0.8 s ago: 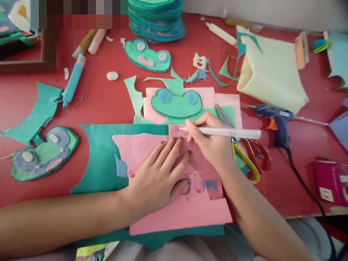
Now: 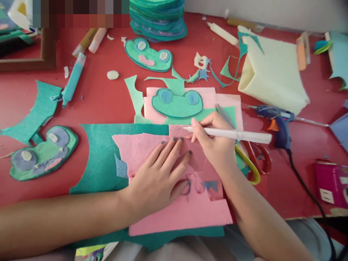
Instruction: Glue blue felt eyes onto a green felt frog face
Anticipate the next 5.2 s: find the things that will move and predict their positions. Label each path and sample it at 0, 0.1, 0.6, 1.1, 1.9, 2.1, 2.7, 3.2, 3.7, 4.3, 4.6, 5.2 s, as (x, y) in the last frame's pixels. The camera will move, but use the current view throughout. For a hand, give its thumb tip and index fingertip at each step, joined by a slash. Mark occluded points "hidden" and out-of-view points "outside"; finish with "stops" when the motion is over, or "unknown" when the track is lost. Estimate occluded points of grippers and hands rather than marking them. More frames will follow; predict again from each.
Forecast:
white pen: (227, 134) (226, 134) (227, 136) (229, 134) (226, 137) (227, 136) (224, 136) (219, 137) (219, 137) (216, 136) stops
right hand: (194, 123)/(199, 133) (193, 124)/(198, 133) (193, 124)/(197, 133) (194, 124)/(199, 136) (191, 129)/(199, 141) (190, 129)/(198, 141) (190, 125)/(195, 134) (186, 129)/(192, 135) (184, 129)/(191, 135) (183, 129)/(189, 134) stops

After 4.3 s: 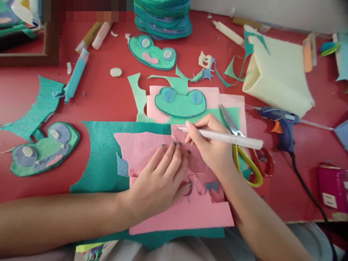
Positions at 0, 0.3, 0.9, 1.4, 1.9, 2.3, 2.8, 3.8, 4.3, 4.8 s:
right hand: (187, 129)/(193, 133) (185, 129)/(191, 133) (185, 129)/(190, 134) (185, 129)/(190, 135) (185, 129)/(191, 134) (185, 130)/(192, 138) (186, 129)/(193, 138) (189, 129)/(197, 139) (190, 129)/(197, 140) (190, 129)/(198, 142)

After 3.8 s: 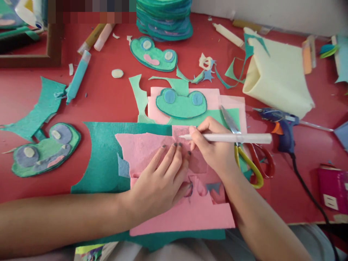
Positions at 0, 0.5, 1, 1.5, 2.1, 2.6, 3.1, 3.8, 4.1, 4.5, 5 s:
white pen: (226, 138) (225, 138) (228, 138) (232, 136) (233, 135) (232, 135) (234, 134) (234, 136) (231, 138) (228, 139) (233, 135)
right hand: (190, 130)/(198, 140) (191, 130)/(198, 141) (191, 130)/(199, 143) (194, 128)/(201, 142) (197, 127)/(203, 141) (197, 126)/(203, 141) (198, 125)/(205, 139) (198, 126)/(204, 140) (195, 129)/(201, 143) (192, 131)/(199, 144) (198, 126)/(205, 140)

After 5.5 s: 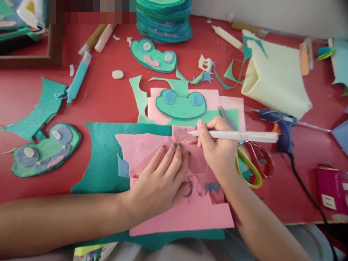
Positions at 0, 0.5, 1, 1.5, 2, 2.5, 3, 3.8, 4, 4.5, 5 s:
white pen: (233, 136) (229, 137) (225, 138) (222, 138) (221, 138) (234, 134) (221, 132) (217, 134) (218, 134) (229, 134) (218, 134)
right hand: (198, 124)/(205, 137) (196, 125)/(201, 136) (192, 128)/(196, 138) (188, 130)/(193, 136) (187, 129)/(193, 135) (199, 120)/(197, 127) (188, 123)/(193, 133) (185, 127)/(191, 135) (186, 126)/(193, 135) (195, 121)/(202, 132) (185, 126)/(191, 134)

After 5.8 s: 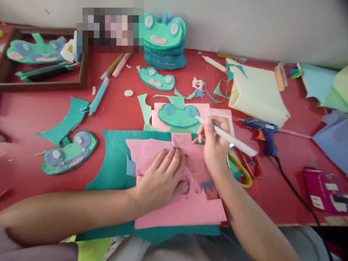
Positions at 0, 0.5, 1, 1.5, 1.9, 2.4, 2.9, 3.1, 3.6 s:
white pen: (226, 136) (192, 140) (153, 114) (109, 113) stops
scissors with yellow and red handles: (239, 158) (239, 158) (239, 158) (239, 158) (239, 158) (234, 153) (232, 152) (232, 151) (248, 143)
left hand: (185, 182)/(186, 158) (185, 163)/(178, 158) (148, 135)/(142, 137) (113, 125)/(103, 130) (141, 145)/(137, 149) (169, 144)/(167, 146) (172, 133)/(170, 133) (169, 132)/(169, 132) (167, 130)/(168, 132)
right hand: (208, 122)/(206, 122) (194, 139)/(185, 136) (194, 136)/(185, 117) (194, 134)/(189, 118) (231, 135)/(228, 132) (236, 155)/(240, 140) (240, 164)/(232, 142) (238, 163)/(232, 141) (248, 152)/(245, 134)

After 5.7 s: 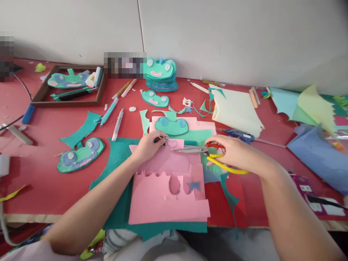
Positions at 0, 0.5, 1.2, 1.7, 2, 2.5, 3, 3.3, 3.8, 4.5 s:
scissors with yellow and red handles: (209, 152) (208, 152) (208, 154) (205, 155) (203, 154) (203, 154) (203, 154) (204, 154) (210, 158) (198, 163)
right hand: (211, 157)/(207, 144) (210, 155)/(206, 146) (209, 162)/(208, 150) (204, 163)/(205, 150) (204, 162)/(203, 150) (207, 159)/(203, 152) (208, 159)/(205, 151) (208, 159)/(206, 152) (210, 168)/(209, 154) (197, 167)/(200, 160)

